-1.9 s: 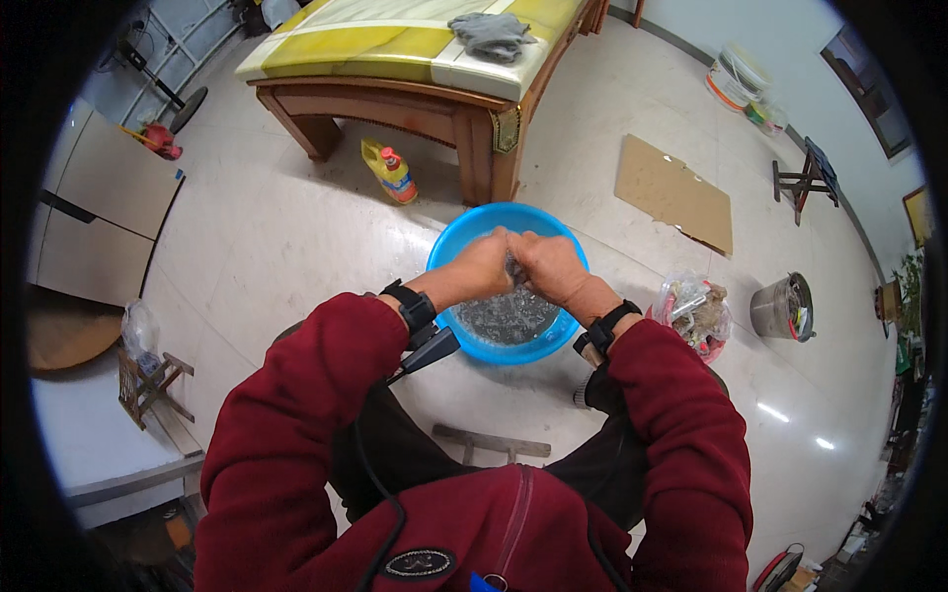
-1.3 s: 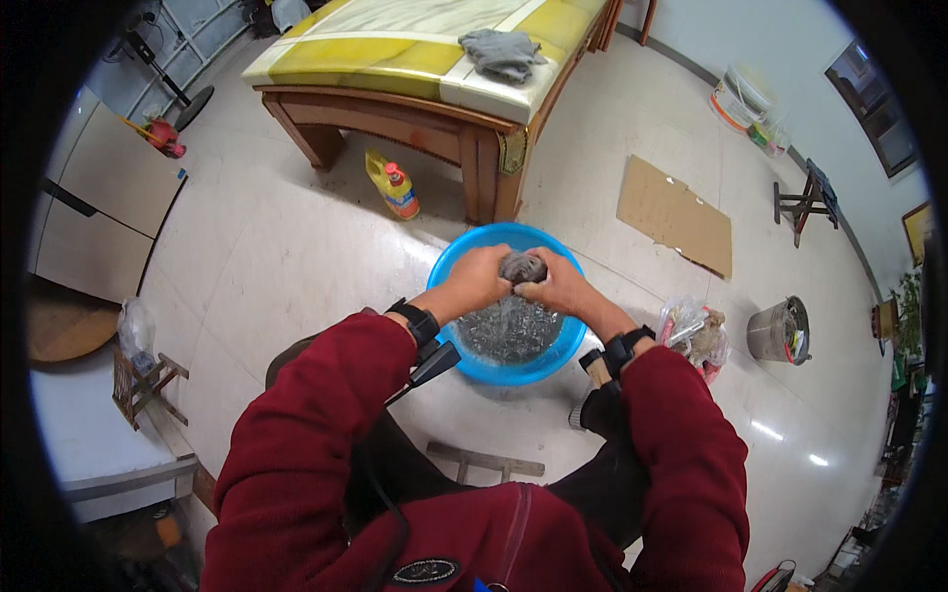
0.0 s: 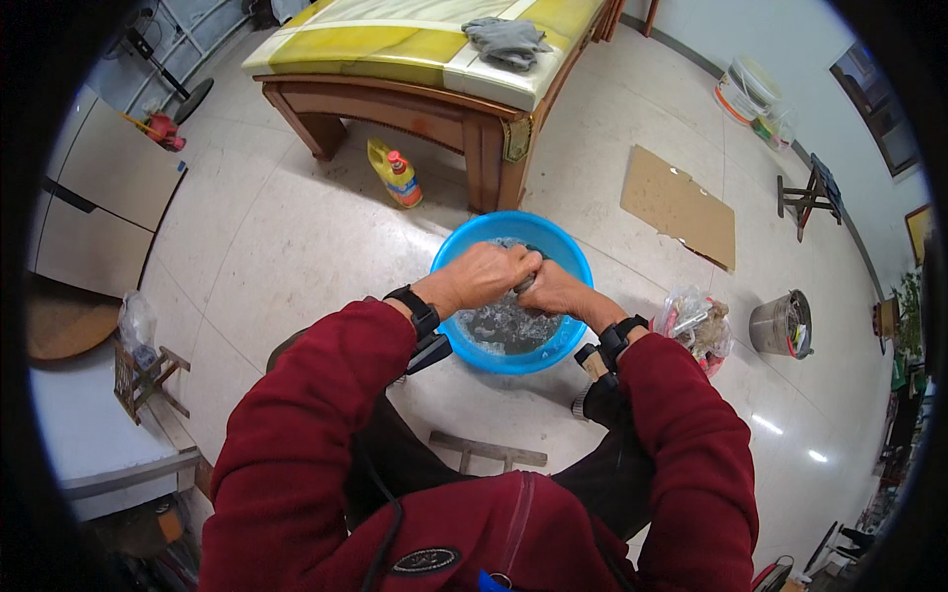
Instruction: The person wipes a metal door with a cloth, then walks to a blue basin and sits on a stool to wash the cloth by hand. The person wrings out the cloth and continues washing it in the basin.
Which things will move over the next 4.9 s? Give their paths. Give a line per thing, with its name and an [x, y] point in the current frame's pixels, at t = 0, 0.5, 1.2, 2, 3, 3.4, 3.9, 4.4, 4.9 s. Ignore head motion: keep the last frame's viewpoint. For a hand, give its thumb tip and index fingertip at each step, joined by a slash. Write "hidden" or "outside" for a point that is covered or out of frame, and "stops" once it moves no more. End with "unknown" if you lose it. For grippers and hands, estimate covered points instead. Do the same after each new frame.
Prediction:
gray cloth: [526, 277] [516, 257] [529, 275] [518, 243] [531, 273] [537, 271] [537, 272] [511, 230] [533, 255]
left hand: [511, 276]/[529, 257] [525, 263]/[524, 254] [514, 278]/[518, 254] [513, 264]/[521, 244] [519, 279]/[517, 260] [522, 266]/[529, 251] [519, 269]/[538, 251] [519, 250]/[521, 234] [536, 281]/[532, 263]
right hand: [518, 299]/[515, 284] [537, 274]/[520, 232] [527, 282]/[530, 263] [549, 271]/[546, 227] [535, 274]/[536, 259] [537, 277]/[538, 263] [525, 283]/[527, 266] [548, 268]/[542, 209] [542, 257]/[543, 250]

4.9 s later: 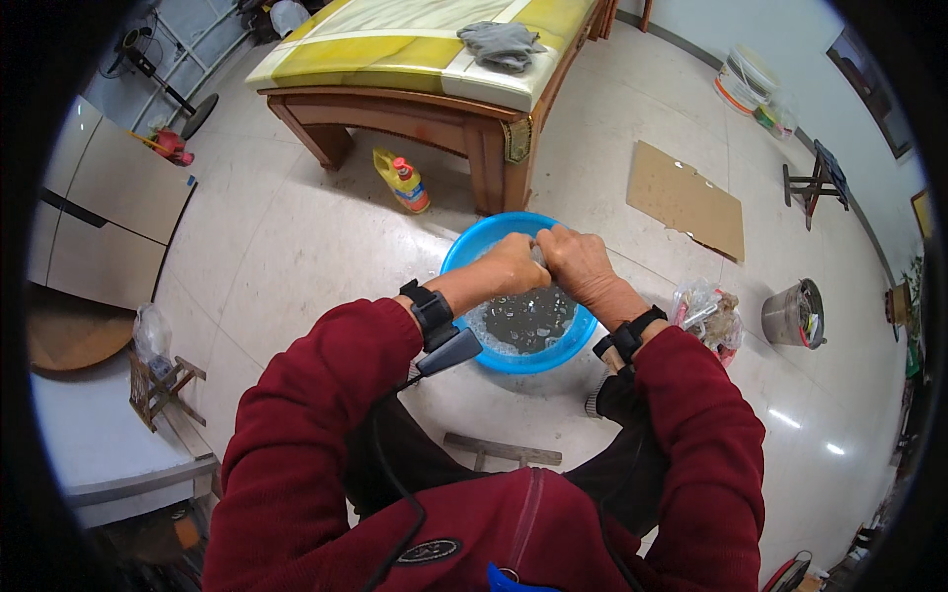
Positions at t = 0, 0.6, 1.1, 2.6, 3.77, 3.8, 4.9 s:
gray cloth: [538, 253] [551, 265] [555, 262] [554, 237] [506, 128] [504, 112] [460, 57]
left hand: [542, 278]/[538, 261] [530, 262]/[533, 248] [536, 254]/[536, 245] [497, 286]/[498, 252] [434, 157]/[432, 159] [426, 153]/[423, 157] [445, 301]/[439, 300]
right hand: [547, 254]/[548, 248] [536, 276]/[544, 266] [529, 278]/[532, 273] [551, 247]/[558, 232] [483, 138]/[489, 116] [478, 120]/[486, 99] [531, 278]/[524, 263]

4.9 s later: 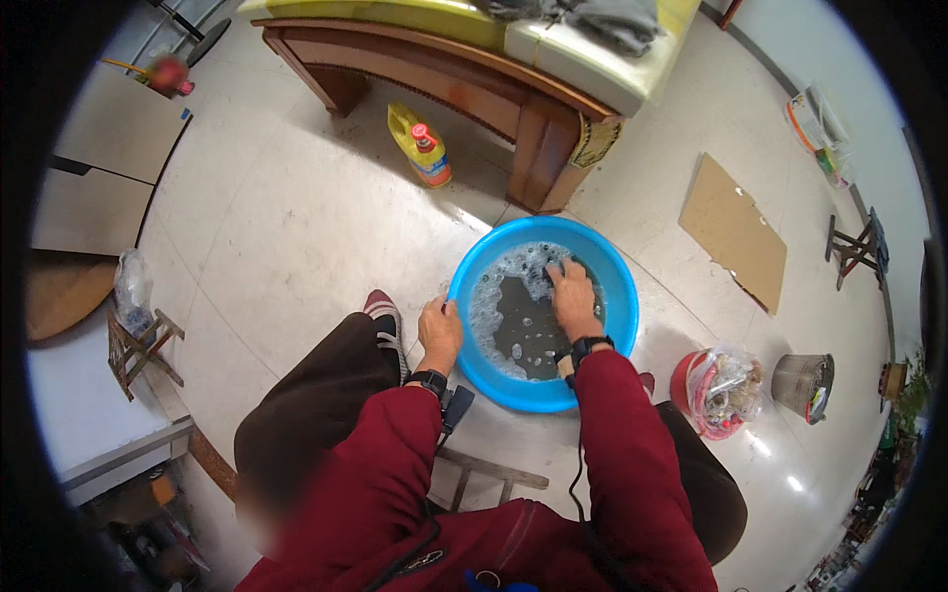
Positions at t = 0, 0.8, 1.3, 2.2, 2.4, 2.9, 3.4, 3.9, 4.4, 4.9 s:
dark gray scouring rag: hidden [492, 343] [564, 379] [510, 387] [478, 330] [602, 274] [498, 372] [609, 285] [488, 348] [570, 296]
left hand: [452, 302]/[445, 297] [454, 302]/[449, 299] [455, 301]/[450, 299] [460, 303]/[454, 303] [461, 306]/[457, 307] stops
right hand: [555, 289]/[551, 271] [493, 355]/[490, 346] [572, 377]/[574, 377] [510, 399]/[515, 398] [472, 317]/[472, 328] [584, 274]/[596, 271] [510, 377]/[514, 380] [617, 299]/[616, 281] [486, 346]/[489, 341] [565, 300]/[565, 289]

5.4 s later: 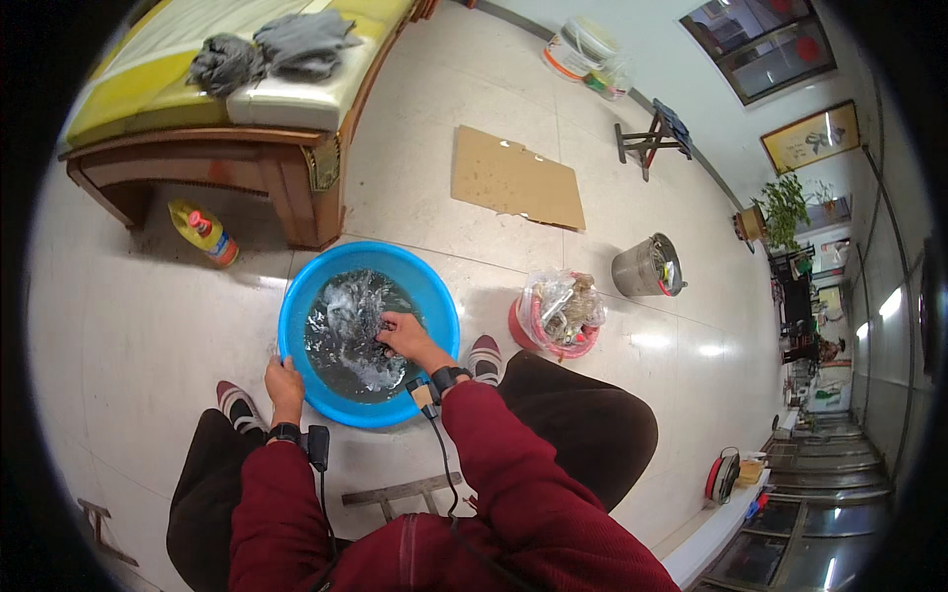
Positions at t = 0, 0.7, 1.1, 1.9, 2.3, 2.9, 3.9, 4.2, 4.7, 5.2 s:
dark gray scouring rag: [384, 332] [393, 285] [394, 339] [353, 330] [368, 355] [373, 325] [363, 347] [377, 271] [353, 345] [406, 326]
left hand: [287, 358]/[283, 363] [294, 353]/[288, 358] [310, 347]/[298, 336] [348, 337]/[343, 329] [335, 358]/[323, 351] [342, 360]/[335, 351] [357, 341]/[358, 341] [316, 322]/[323, 321] [345, 331]/[355, 330] [346, 322]/[344, 307]
right hand: [377, 337]/[376, 324] [406, 301]/[398, 290] [405, 349]/[396, 331] [365, 340]/[374, 327] [387, 355]/[380, 333] [378, 318]/[378, 301] [365, 358]/[367, 324] [388, 294]/[386, 273] [358, 356]/[356, 327] [414, 312]/[411, 305]

